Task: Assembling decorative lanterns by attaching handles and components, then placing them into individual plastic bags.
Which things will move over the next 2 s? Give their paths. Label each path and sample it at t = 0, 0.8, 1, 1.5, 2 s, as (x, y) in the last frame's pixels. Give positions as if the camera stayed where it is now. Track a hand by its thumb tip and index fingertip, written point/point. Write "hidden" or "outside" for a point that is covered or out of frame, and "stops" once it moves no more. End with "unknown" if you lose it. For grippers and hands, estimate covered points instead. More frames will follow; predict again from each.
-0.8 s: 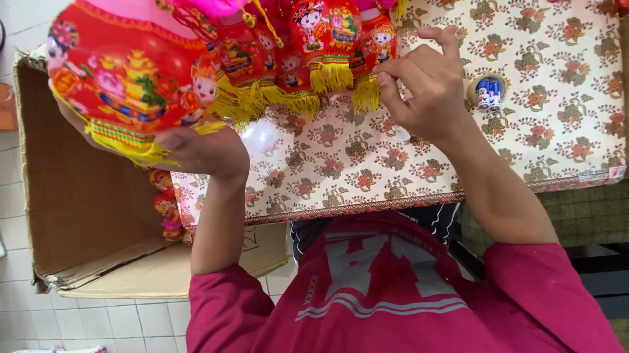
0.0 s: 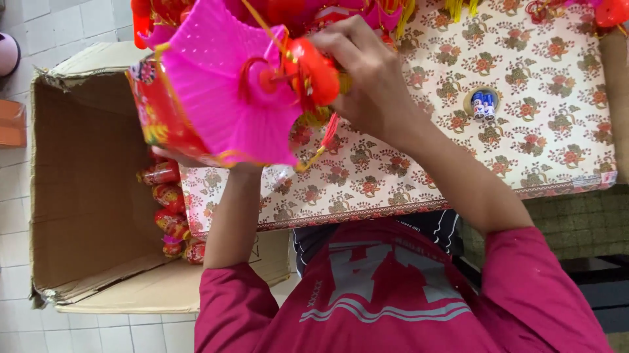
red lantern with pink roof, yellow fringe and orange handle: (211, 93) (320, 117) (355, 140) (317, 164) (318, 183)
left hand: (227, 132)/(143, 120) (290, 154)/(273, 91) (335, 165)/(341, 114) (280, 175)/(302, 155) (380, 131)/(381, 121)
right hand: (301, 80)/(311, 30) (465, 70)/(442, 51) (469, 89)/(435, 89) (426, 148)/(398, 142) (402, 132)/(389, 121)

